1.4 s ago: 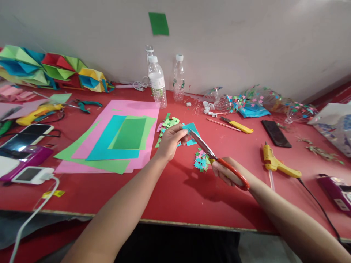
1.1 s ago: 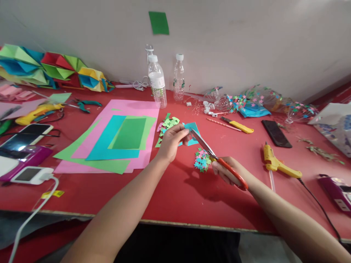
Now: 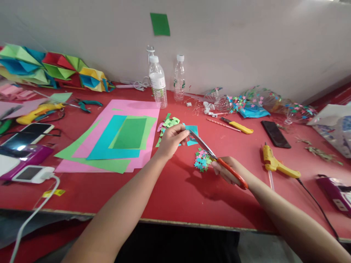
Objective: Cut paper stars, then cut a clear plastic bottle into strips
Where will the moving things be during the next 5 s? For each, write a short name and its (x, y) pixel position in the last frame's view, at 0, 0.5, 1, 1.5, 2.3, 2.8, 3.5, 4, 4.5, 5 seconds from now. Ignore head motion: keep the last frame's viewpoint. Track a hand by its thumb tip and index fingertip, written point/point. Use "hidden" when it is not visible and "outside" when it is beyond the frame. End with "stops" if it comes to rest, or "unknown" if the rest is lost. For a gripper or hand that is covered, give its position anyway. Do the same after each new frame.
left hand: (189, 132)/(185, 139) (188, 131)/(186, 136) (192, 132)/(189, 135) (192, 133)/(189, 137) (191, 133)/(188, 136) (187, 129)/(185, 131) (188, 129)/(186, 134) (189, 131)/(187, 135) stops

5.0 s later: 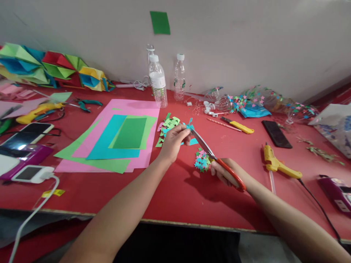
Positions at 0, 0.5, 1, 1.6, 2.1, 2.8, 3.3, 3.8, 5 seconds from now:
red and yellow handled scissors: (213, 156) (214, 156) (214, 156) (215, 156) (214, 156) (213, 157) (213, 157) (213, 157) (239, 137)
blue paper with star cutout: (189, 128) (190, 129) (191, 129) (190, 129) (193, 134) (195, 134) (195, 134) (196, 135) (217, 147)
left hand: (189, 130)/(189, 137) (190, 131)/(189, 138) (190, 131)/(189, 138) (189, 130)/(187, 134) (190, 130)/(189, 132) (192, 132)/(191, 135) (192, 132)/(191, 135) (193, 133)/(192, 135) (206, 151)/(200, 157)
right hand: (207, 162)/(215, 175) (207, 162)/(216, 174) (208, 161)/(218, 175) (208, 161)/(218, 175) (210, 161)/(214, 176) (208, 161)/(212, 177) (206, 161)/(213, 176) (208, 160)/(215, 175) (225, 146)/(232, 158)

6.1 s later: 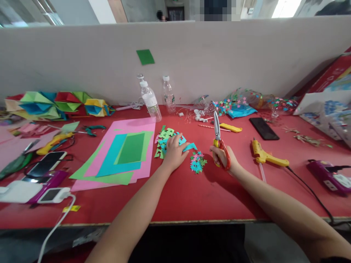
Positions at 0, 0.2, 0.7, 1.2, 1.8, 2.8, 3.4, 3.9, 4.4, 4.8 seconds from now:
red and yellow handled scissors: (218, 140) (218, 139) (214, 142) (214, 142) (206, 139) (214, 132) (207, 137) (204, 140) (207, 152) (208, 152)
blue paper strip: (190, 147) (190, 147) (190, 147) (194, 147) (193, 147) (190, 143) (193, 145) (187, 139) (177, 140) (176, 139)
left hand: (188, 149)/(189, 143) (187, 148)/(186, 144) (190, 149)/(188, 148) (187, 149)/(190, 153) (189, 147)/(190, 148) (189, 141)/(188, 140) (194, 148)/(193, 146) (195, 144)/(193, 145) (183, 141)/(182, 142) (183, 140)/(181, 141)
right hand: (210, 147)/(217, 157) (210, 147)/(216, 157) (208, 150)/(213, 158) (207, 150)/(213, 158) (199, 148)/(210, 155) (207, 136)/(209, 144) (202, 149)/(209, 156) (199, 149)/(213, 152) (202, 160)/(216, 164) (202, 160)/(216, 164)

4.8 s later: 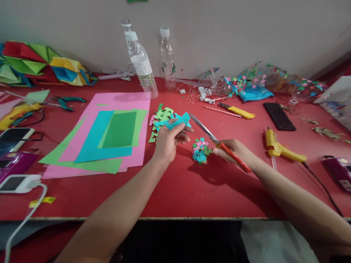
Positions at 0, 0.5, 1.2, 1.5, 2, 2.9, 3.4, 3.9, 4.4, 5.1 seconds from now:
blue paper strip: (179, 122) (183, 126) (183, 126) (183, 126) (182, 126) (185, 127) (189, 129) stops
left hand: (186, 124)/(183, 126) (190, 128)/(191, 130) (191, 127)/(191, 131) (191, 128)/(191, 131) (190, 128)/(190, 132) (187, 125)/(186, 129) (191, 128)/(187, 132) (189, 128)/(185, 135) (191, 128)/(187, 133) (191, 128)/(187, 133)
right hand: (209, 151)/(224, 156) (209, 156)/(219, 161) (209, 156)/(218, 161) (207, 155)/(219, 162) (207, 154)/(220, 160) (207, 156)/(217, 162) (208, 153)/(216, 164) stops

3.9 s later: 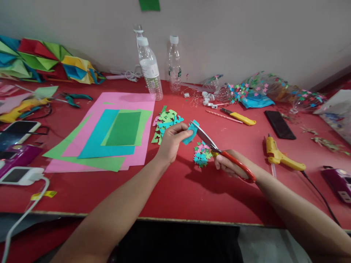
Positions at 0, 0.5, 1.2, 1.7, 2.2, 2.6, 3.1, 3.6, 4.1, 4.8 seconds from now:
blue paper strip: (191, 132) (193, 131) (193, 131) (191, 130) (184, 123) (184, 123) (182, 123) (179, 124) (179, 121) (180, 119)
left hand: (193, 131)/(188, 137) (195, 130)/(191, 136) (195, 131)/(191, 135) (194, 130)/(190, 128) (186, 125)/(184, 127) (187, 126)/(183, 126) (184, 125)/(181, 129) (189, 125)/(190, 128) (187, 126)/(188, 133) (187, 126)/(186, 131)
right hand: (214, 156)/(219, 168) (209, 156)/(217, 170) (207, 158)/(217, 169) (208, 156)/(220, 166) (207, 156)/(219, 165) (205, 159)/(217, 167) (207, 157)/(218, 166) (204, 160)/(217, 170) (207, 160)/(216, 170) (207, 159)/(220, 168)

